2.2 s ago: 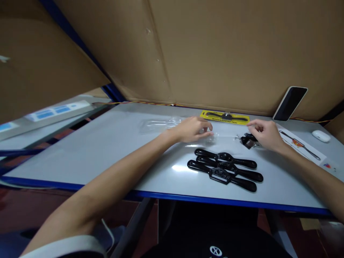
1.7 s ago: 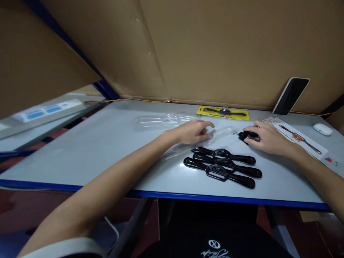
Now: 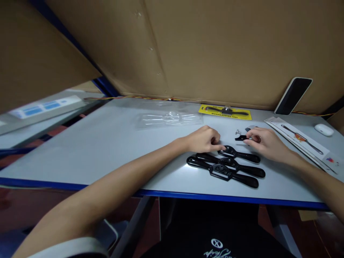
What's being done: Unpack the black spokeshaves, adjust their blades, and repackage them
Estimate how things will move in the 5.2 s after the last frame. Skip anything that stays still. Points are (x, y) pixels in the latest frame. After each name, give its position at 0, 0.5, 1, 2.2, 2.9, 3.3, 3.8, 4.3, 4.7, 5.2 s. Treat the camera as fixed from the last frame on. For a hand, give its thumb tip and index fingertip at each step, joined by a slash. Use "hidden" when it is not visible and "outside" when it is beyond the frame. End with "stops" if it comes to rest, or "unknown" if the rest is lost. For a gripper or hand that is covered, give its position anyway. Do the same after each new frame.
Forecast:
flat steel blade: hidden hidden (249, 138) (249, 140) (229, 144) (230, 143) (232, 143) (232, 144) (231, 147) hidden
black cap plate: (241, 138) (239, 139) (233, 137) (233, 137) hidden hidden hidden (242, 139) (232, 142) (231, 144)
left hand: (225, 148)/(211, 147) (227, 145)/(219, 145) (226, 145)/(220, 145) (226, 144)/(220, 145) (226, 137)/(220, 144) (228, 145)/(223, 146) (228, 145)/(224, 146) (228, 144)/(229, 144) (226, 139)/(229, 143) (231, 148)/(228, 144)
right hand: (244, 140)/(249, 143) (243, 138)/(240, 141) (250, 142)/(248, 136) (248, 139)/(253, 132) (236, 145)/(223, 139) (236, 145)/(225, 138) (239, 143)/(227, 136) (247, 142)/(238, 141) (240, 142)/(233, 142) (246, 134)/(242, 136)

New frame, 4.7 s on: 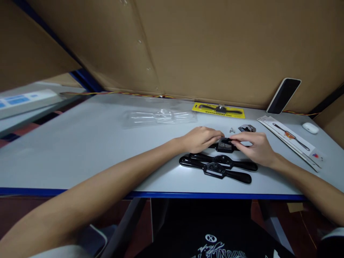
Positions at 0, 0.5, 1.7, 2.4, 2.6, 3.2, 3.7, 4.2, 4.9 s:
small silver thumbscrew: hidden hidden (255, 137) (250, 135) (249, 135) (229, 139) (227, 139) (229, 140) (230, 141)
left hand: (220, 138)/(223, 141) (225, 146)/(222, 142) (223, 143)/(227, 137) stops
right hand: (234, 140)/(227, 140) (239, 132)/(235, 135) (252, 141)/(254, 145) (248, 138)/(251, 141) (249, 138)/(244, 136) (230, 140)/(227, 139) (230, 141)/(228, 142) (231, 141)/(229, 142) (230, 142)/(232, 142)

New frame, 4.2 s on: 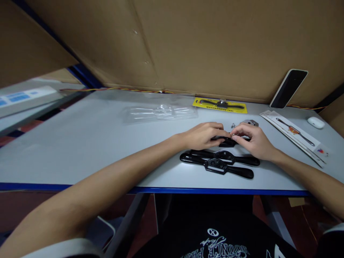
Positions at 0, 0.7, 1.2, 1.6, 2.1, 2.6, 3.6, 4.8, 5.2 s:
right hand: (233, 137)/(231, 138) (232, 138)/(234, 137) (231, 139)/(226, 141) (232, 139)/(226, 144) (231, 139)/(225, 140) (231, 139)/(230, 141) (230, 137)/(229, 140) (230, 141)/(226, 140) (229, 143)/(231, 144)

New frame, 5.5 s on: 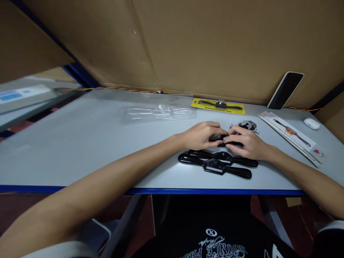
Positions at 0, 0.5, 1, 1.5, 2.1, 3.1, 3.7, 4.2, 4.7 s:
left hand: (223, 142)/(228, 137) (222, 142)/(225, 139) (223, 142)/(226, 138) (220, 137)/(227, 137) (219, 136)/(227, 138) (218, 136)/(227, 138) (221, 138)/(228, 138) (217, 136)/(227, 137) (218, 136)/(226, 137)

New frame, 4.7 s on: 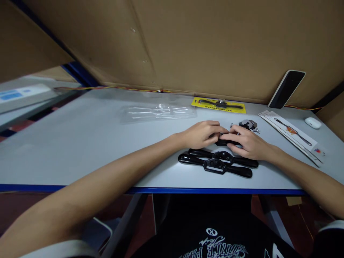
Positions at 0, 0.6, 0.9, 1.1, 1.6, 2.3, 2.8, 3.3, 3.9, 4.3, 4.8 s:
left hand: (218, 135)/(227, 137) (218, 135)/(225, 138) (218, 135)/(224, 139) (217, 136)/(223, 140) (217, 134)/(218, 139) stops
right hand: (229, 144)/(220, 140) (230, 142)/(220, 140) (230, 140)/(219, 139) (229, 139)/(219, 138) (227, 138)/(218, 137) (234, 147)/(225, 136) (231, 144)/(222, 130) (231, 143)/(222, 135) stops

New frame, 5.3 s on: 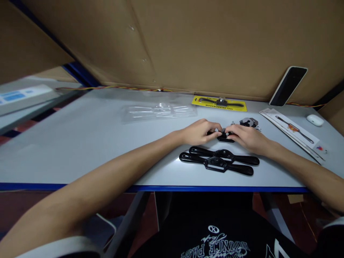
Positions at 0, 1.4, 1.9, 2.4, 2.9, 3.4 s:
clear plastic blister shell: (160, 110) (163, 104) (162, 103) (163, 103) (160, 86) (204, 110)
black spokeshave: (226, 137) (224, 134) (224, 134) (224, 137) (224, 134) (249, 99)
left hand: (222, 134)/(220, 136) (164, 96)/(166, 99) (167, 102)/(172, 98) (174, 100)/(173, 97) (167, 89)/(171, 87) (205, 116)/(207, 116)
right hand: (228, 137)/(223, 135) (235, 142)/(245, 142) (236, 141)/(245, 141) (236, 141)/(238, 142) (236, 139)/(239, 143) (253, 115)/(255, 121)

